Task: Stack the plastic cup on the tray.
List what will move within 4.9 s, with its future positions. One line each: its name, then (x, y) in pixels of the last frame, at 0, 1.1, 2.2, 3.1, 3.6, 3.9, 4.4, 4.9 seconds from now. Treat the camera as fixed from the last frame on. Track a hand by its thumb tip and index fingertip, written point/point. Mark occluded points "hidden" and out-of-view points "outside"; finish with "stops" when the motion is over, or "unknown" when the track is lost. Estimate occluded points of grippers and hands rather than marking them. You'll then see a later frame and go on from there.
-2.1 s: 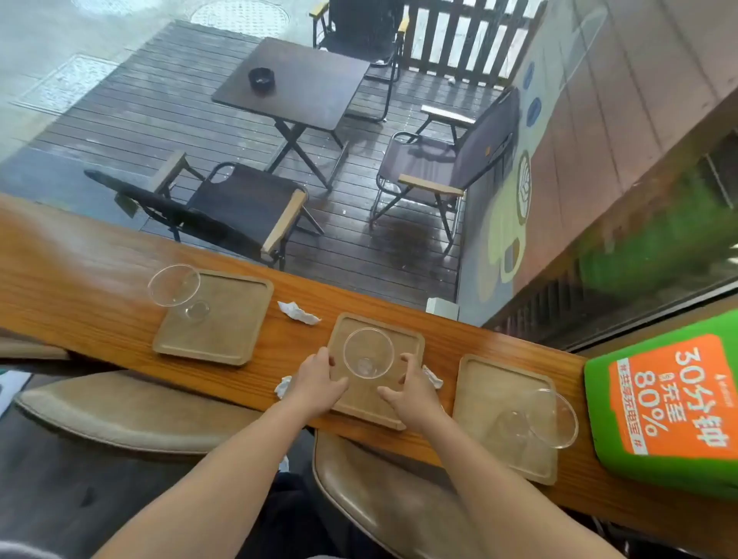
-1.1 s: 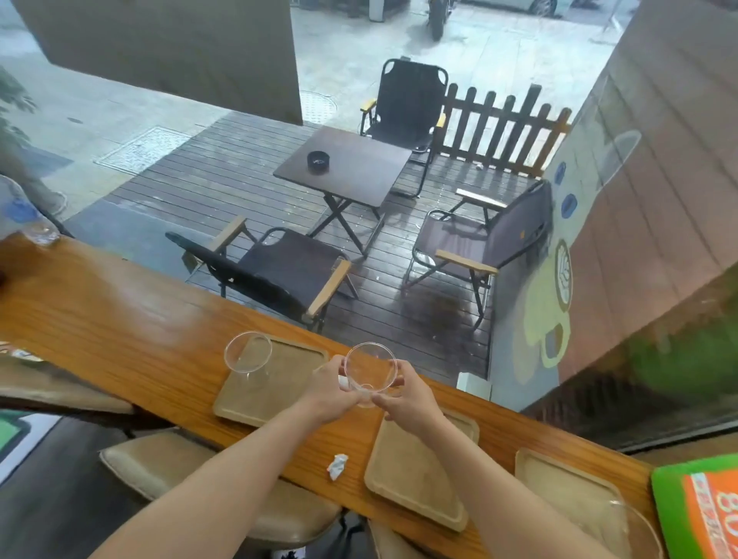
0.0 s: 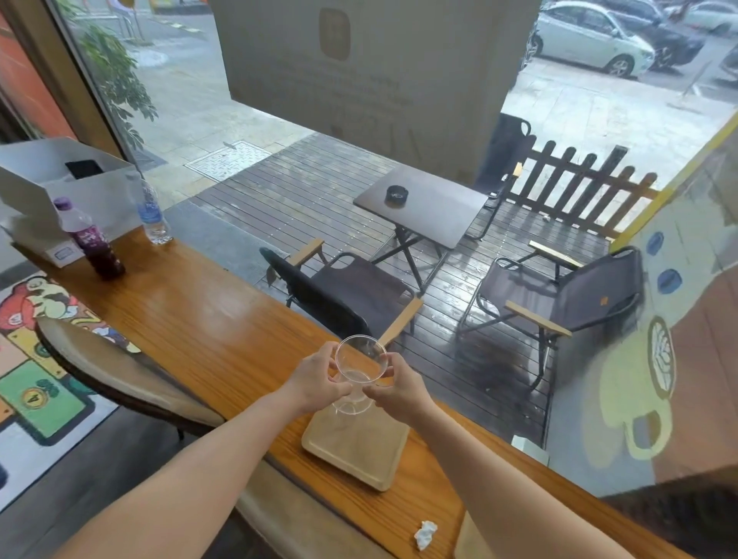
clear plastic cup: (361, 363) (355, 391) hidden hidden hidden (357, 399) stops
clear plastic cup: outside outside outside outside outside outside outside (521, 495)
left hand: (357, 384)/(347, 349) (345, 407)/(347, 385) (405, 399)/(406, 387) outside outside outside outside (516, 525)/(504, 475)
right hand: (360, 386)/(378, 356) (355, 412)/(366, 393) (434, 412)/(442, 409) outside outside outside outside (496, 529)/(526, 493)

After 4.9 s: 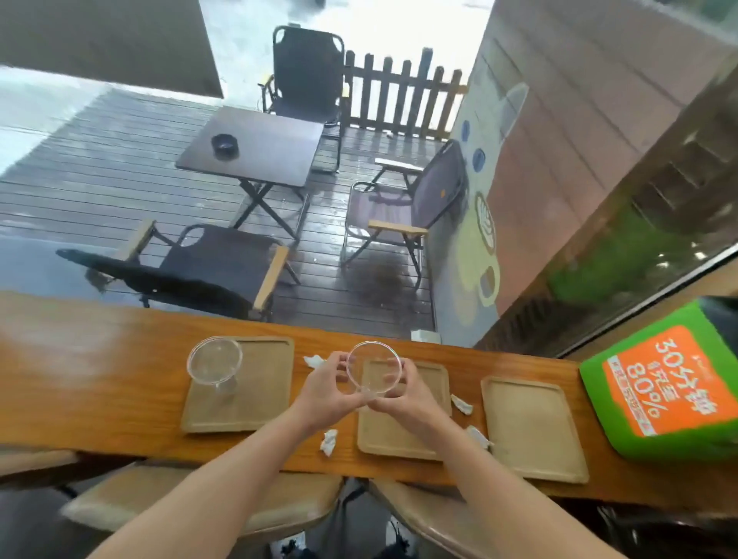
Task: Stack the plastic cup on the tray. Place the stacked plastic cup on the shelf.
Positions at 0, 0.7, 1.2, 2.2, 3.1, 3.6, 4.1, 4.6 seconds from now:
clear plastic cup: (220, 362) (220, 362) (220, 362) (220, 362) (218, 368) (222, 367) (281, 340) (507, 457)
clear plastic cup: (227, 373) (227, 373) (227, 373) (227, 373) (227, 374) (229, 375) (287, 346) (498, 455)
clear plastic cup: (374, 370) (336, 418) (309, 381) (204, 341) (211, 362) (217, 361) (277, 336) (516, 459)
left hand: (377, 395)/(361, 362) (345, 441)/(322, 401) (314, 407)/(295, 360) (208, 364)/(200, 330) (213, 384)/(210, 346) (219, 388)/(219, 349) (270, 369)/(274, 329) (494, 508)/(514, 445)
right hand: (364, 406)/(384, 367) (319, 465)/(349, 394) (296, 421)/(326, 361) (199, 372)/(225, 333) (210, 392)/(223, 362) (194, 382)/(233, 350) (255, 366)/(291, 336) (476, 487)/(528, 452)

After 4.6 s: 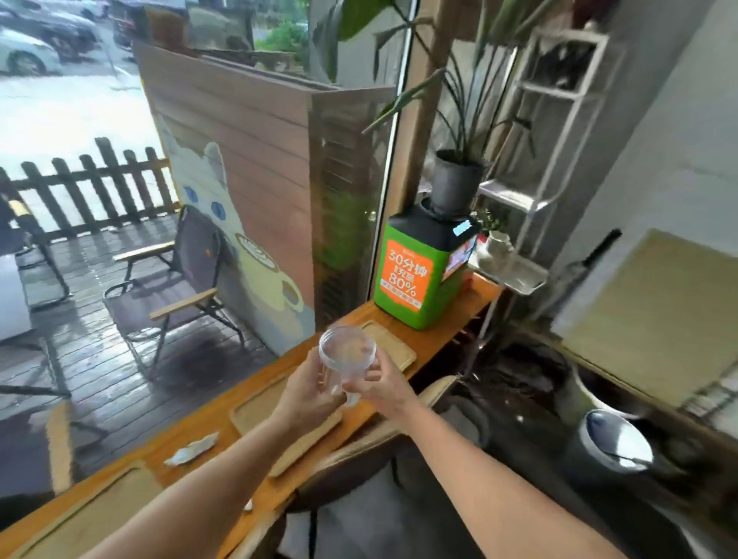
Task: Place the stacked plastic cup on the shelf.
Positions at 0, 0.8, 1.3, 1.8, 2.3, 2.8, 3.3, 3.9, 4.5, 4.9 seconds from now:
clear plastic cup: (347, 360) (597, 400) (619, 333) (620, 321) (663, 296) (647, 291) (608, 258) (552, 256) (535, 259) (531, 263)
clear plastic cup: (347, 368) (590, 408) (614, 341) (615, 327) (659, 301) (645, 296) (607, 262) (553, 259) (535, 261) (532, 264)
clear plastic cup: (347, 353) (603, 392) (624, 327) (624, 315) (666, 291) (650, 286) (610, 254) (553, 254) (535, 258) (531, 262)
left hand: (356, 388)/(343, 348) (588, 428)/(588, 381) (616, 353)/(611, 316) (619, 336)/(615, 307) (663, 309)/(651, 284) (650, 302)/(635, 281) (608, 268)/(604, 251) (552, 261)/(541, 254) (536, 264)/(524, 256) (533, 268)/(521, 262)
right hand: (338, 384)/(356, 348) (589, 409)/(613, 397) (608, 335)/(635, 333) (613, 324)/(635, 322) (661, 296)/(673, 294) (649, 291)/(654, 287) (610, 262)/(614, 258) (559, 264)/(556, 257) (542, 265)/(537, 259) (540, 270)/(536, 263)

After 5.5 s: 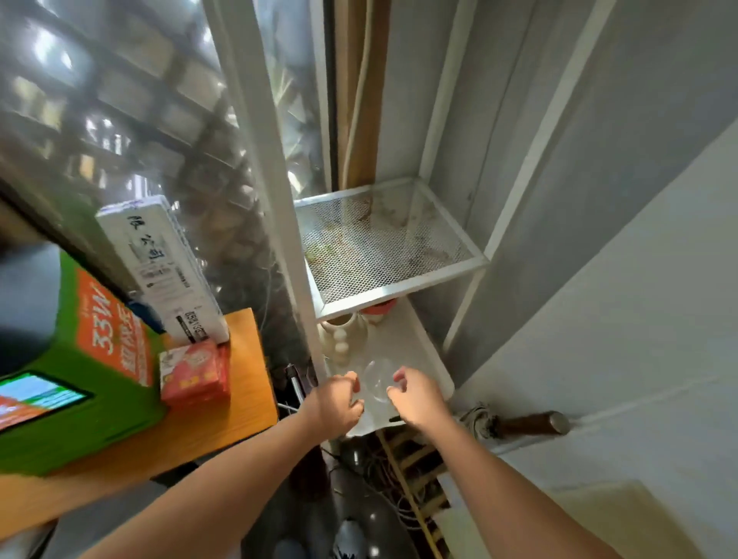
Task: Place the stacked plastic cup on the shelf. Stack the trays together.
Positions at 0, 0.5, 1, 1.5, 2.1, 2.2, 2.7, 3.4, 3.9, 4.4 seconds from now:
left hand: (360, 399)/(354, 391) (202, 478)/(196, 457) outside outside outside outside outside outside outside outside
right hand: (390, 388)/(393, 379) (233, 461)/(239, 451) outside outside outside outside outside outside outside outside

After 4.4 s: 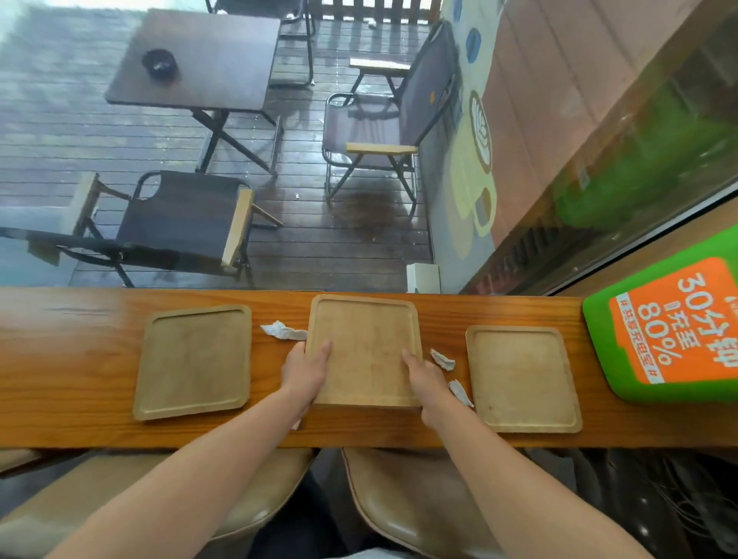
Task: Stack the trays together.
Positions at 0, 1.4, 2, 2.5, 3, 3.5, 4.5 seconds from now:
square wooden tray: (364, 352) (200, 360) (206, 356) (205, 356) (202, 349) stops
left hand: (327, 337)/(320, 343) (144, 358)/(145, 370) (143, 371)/(143, 376) (138, 370)/(138, 376) (141, 367)/(139, 370) (252, 346)/(252, 338) (505, 398)/(499, 390)
right hand: (405, 351)/(410, 361) (220, 363)/(232, 370) (223, 372)/(247, 372) (216, 379)/(245, 375) (214, 386)/(243, 379) (307, 358)/(308, 364) (535, 411)/(543, 408)

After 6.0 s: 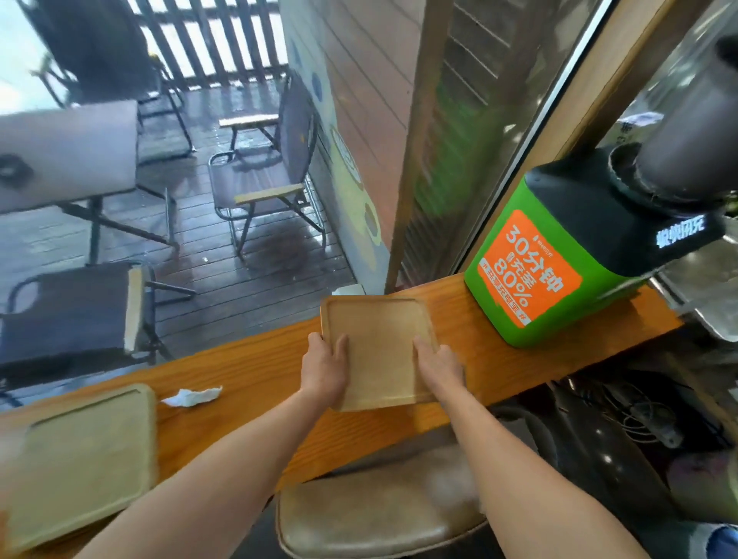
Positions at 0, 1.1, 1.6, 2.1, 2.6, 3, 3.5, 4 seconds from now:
square wooden tray: (78, 463) (78, 463) (78, 463) hidden hidden hidden (99, 463) (102, 467)
square wooden tray: (379, 352) outside (35, 477) (67, 466) (79, 460) (91, 460) (85, 459) (90, 464)
left hand: (342, 331)/(332, 341) outside outside outside/(4, 489) outside/(11, 474) outside/(9, 469) (10, 472)/(13, 479) (11, 450)/(31, 477)
right hand: (418, 336)/(430, 353) (24, 498)/(67, 492) (88, 444)/(103, 450) (124, 441)/(114, 463) (133, 441)/(138, 453) (140, 444)/(152, 444) (124, 440)/(149, 443) (112, 420)/(182, 434)

